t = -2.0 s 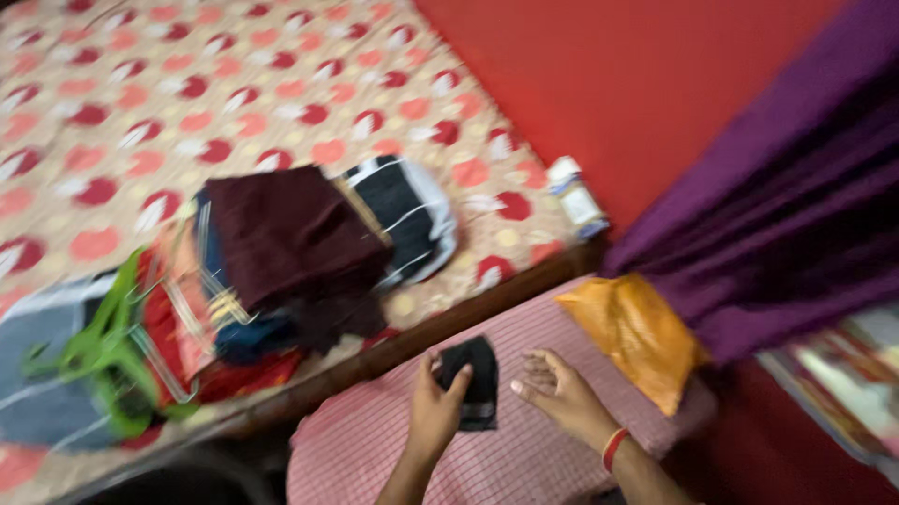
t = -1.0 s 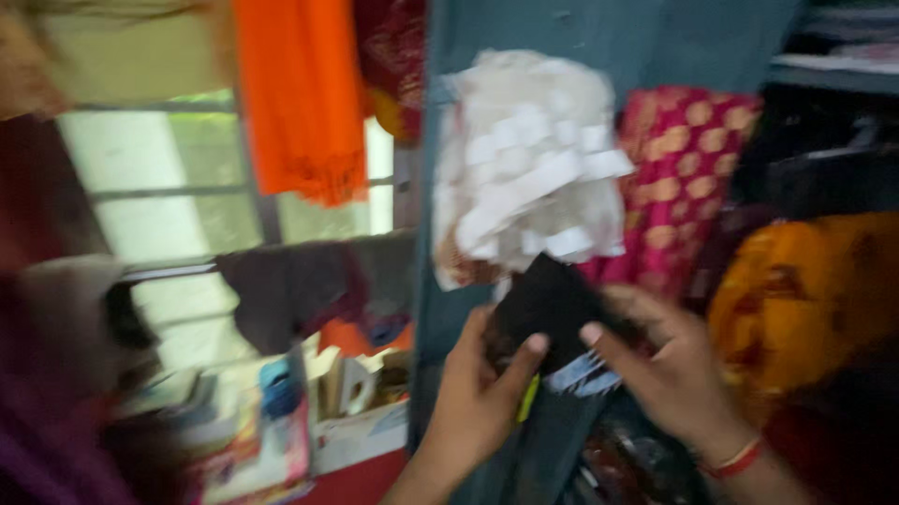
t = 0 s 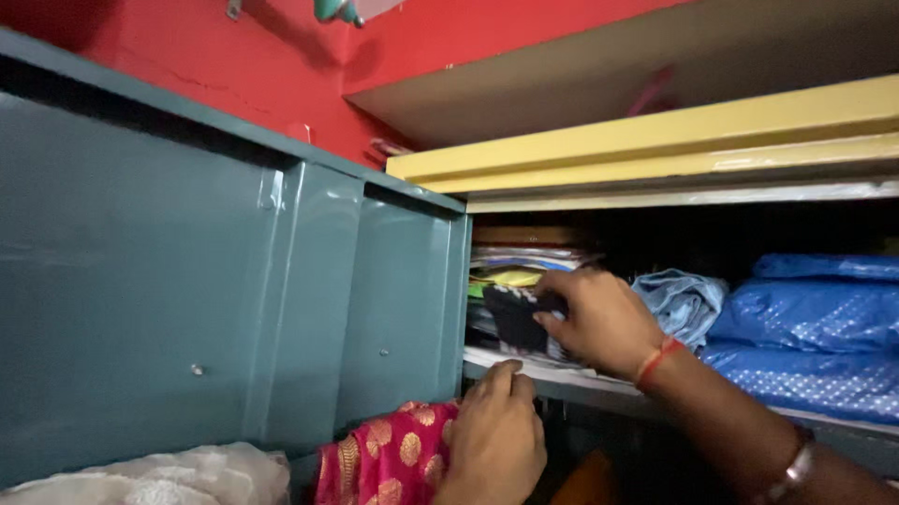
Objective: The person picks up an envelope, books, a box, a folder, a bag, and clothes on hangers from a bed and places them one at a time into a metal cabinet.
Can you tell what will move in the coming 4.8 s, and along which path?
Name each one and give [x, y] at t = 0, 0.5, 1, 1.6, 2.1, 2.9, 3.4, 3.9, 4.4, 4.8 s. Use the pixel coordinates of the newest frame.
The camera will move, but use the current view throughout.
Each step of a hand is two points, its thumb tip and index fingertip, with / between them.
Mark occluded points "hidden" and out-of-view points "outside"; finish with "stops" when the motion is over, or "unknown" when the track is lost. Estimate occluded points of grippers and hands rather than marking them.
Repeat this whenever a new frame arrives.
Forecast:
folded black socks with white pattern: [520, 314] [474, 329] [477, 330] [481, 330] [485, 326] [511, 325] [511, 325] hidden hidden hidden
left hand: [528, 420]/[522, 383] [519, 430]/[512, 397] [523, 441]/[511, 400] [510, 416]/[504, 386] [489, 380]/[484, 326] [512, 410]/[510, 385] [461, 479]/[458, 447] unknown
right hand: [537, 320]/[538, 292] [478, 341]/[471, 326] [458, 341]/[477, 329] [490, 337]/[494, 331] [500, 333]/[499, 314] [551, 365]/[546, 358] [524, 415]/[511, 405] outside unknown

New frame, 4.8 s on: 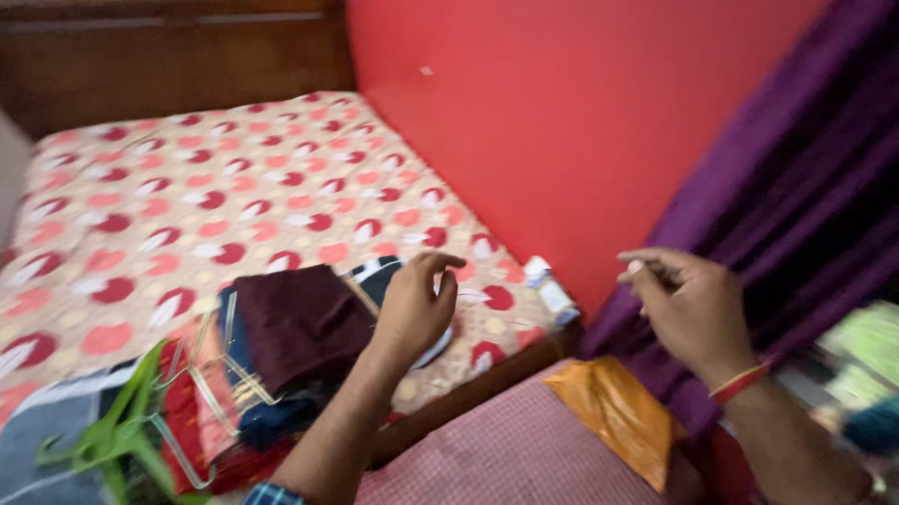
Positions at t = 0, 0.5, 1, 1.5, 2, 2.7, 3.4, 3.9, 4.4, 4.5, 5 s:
maroon garment on a hanger: [301, 325] [301, 325] [311, 319] [326, 286] [476, 245] [768, 262] [857, 444] outside outside hidden hidden
left hand: [451, 276]/[457, 268] [276, 366]/[253, 359] [247, 354]/[252, 353] [299, 274]/[301, 281] [419, 188]/[413, 210] [803, 122]/[756, 160] outside/[866, 319] outside outside unknown
right hand: [636, 265]/[625, 257] [410, 350]/[408, 345] [382, 355]/[379, 353] [461, 351]/[456, 342] [611, 323]/[600, 315] [665, 432]/[663, 406] outside outside unknown

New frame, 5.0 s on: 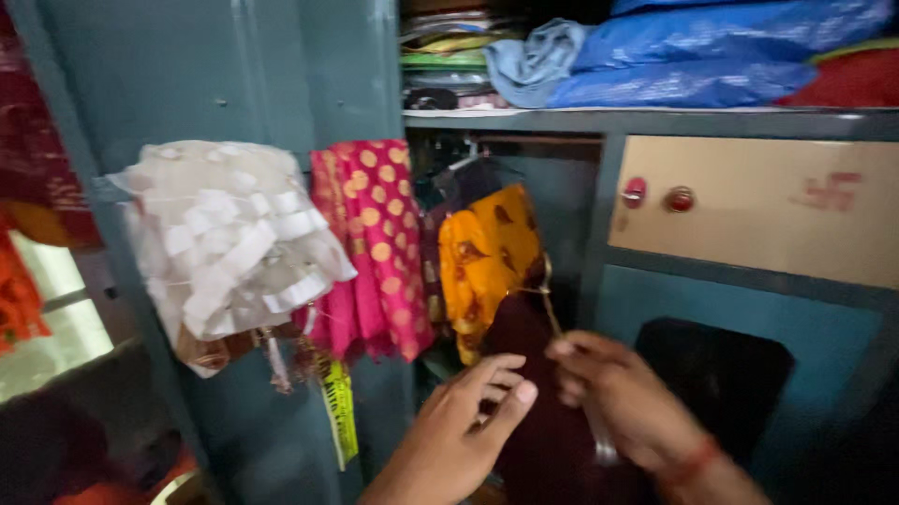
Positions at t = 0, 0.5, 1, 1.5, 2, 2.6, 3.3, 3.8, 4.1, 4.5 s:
maroon garment on a hanger: [541, 407] [476, 472] [449, 367] [450, 275] [479, 249] [493, 242] [506, 210] [515, 218] [502, 224] [526, 219]
left hand: [530, 391]/[519, 361] [441, 375]/[465, 354] [433, 342]/[440, 329] [440, 276]/[447, 265] [467, 235]/[471, 226] [490, 246]/[471, 226] [483, 239]/[476, 230] [488, 223]/[480, 217] [494, 209]/[494, 205] [491, 218]/[483, 217]
right hand: [560, 352]/[551, 360] [510, 327]/[498, 327] [473, 286]/[473, 286] [465, 236]/[465, 233] [485, 199]/[481, 199] [496, 206]/[494, 203] [508, 229]/[513, 228] [537, 222]/[559, 224] [517, 228]/[538, 225] [498, 192]/[503, 176]

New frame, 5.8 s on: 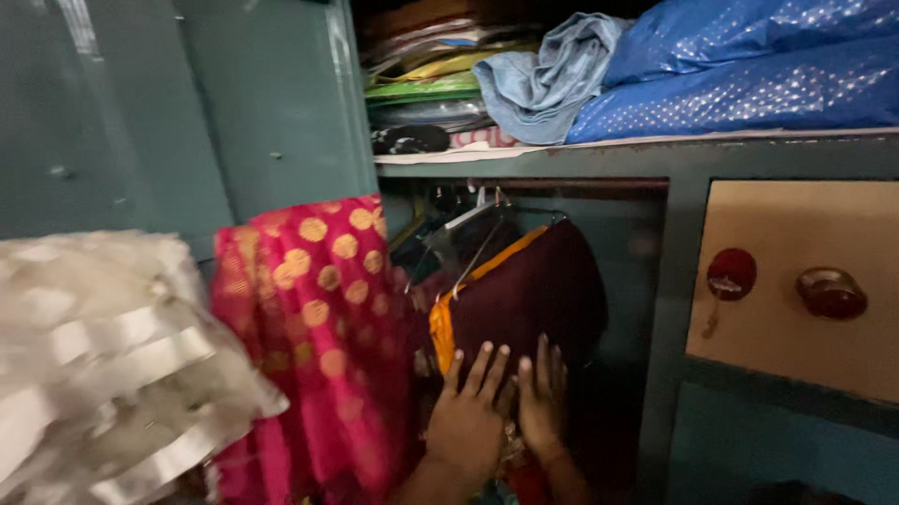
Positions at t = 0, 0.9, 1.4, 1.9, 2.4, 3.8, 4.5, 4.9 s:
maroon garment on a hanger: [527, 316] [552, 328] stops
left hand: [500, 422]/[512, 373] outside unknown
right hand: [525, 359]/[544, 335] outside outside unknown

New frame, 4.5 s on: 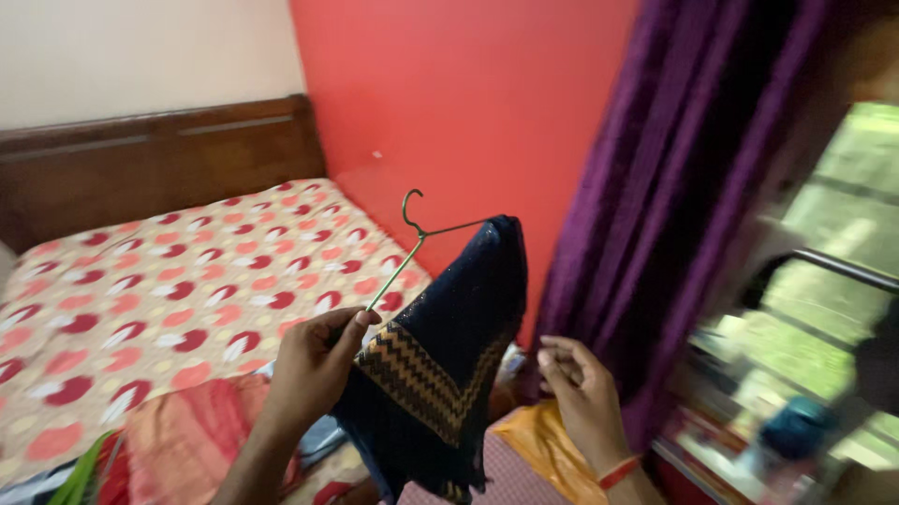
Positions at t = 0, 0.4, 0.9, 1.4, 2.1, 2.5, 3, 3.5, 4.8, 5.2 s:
navy garment with gold zigzag border on a hanger: [442, 358] [611, 471] outside [683, 475] [682, 397] [703, 433] [823, 499] outside hidden hidden
left hand: [362, 319]/[370, 323] [521, 389]/[523, 399] [705, 451]/[694, 468] [557, 385]/[585, 360] [516, 403]/[527, 399] [527, 395]/[522, 339] [694, 437]/[697, 381] outside unknown
right hand: [543, 357]/[540, 343] [786, 383]/[826, 328] outside [852, 329]/[839, 320] [851, 242]/[836, 238] [849, 260]/[842, 256] outside outside unknown

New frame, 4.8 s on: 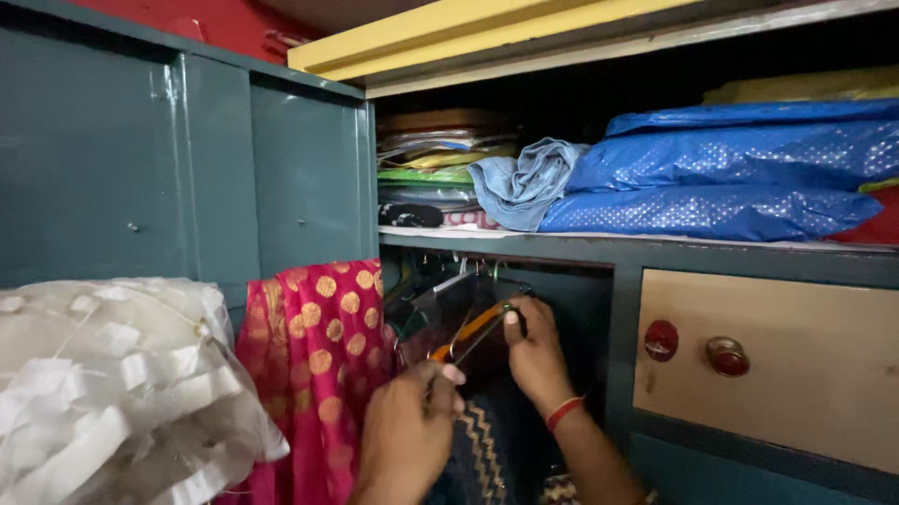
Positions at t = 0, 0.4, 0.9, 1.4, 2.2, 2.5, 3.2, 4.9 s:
navy garment with gold zigzag border on a hanger: [499, 449] [530, 417] [517, 393] [507, 406] [503, 437] [502, 449] [506, 413] [491, 456]
left hand: [444, 374]/[457, 374] [500, 352]/[507, 364] [483, 348]/[493, 346] [481, 360]/[479, 347] [488, 442]/[478, 422] [503, 440]/[485, 413] [508, 402]/[467, 358] outside/[453, 490]
right hand: [510, 314]/[510, 305] [535, 301]/[533, 297] [519, 284]/[520, 279] [503, 290]/[507, 293] [529, 415]/[552, 407] [526, 419]/[524, 426] [552, 407]/[551, 414] [538, 388]/[552, 386]

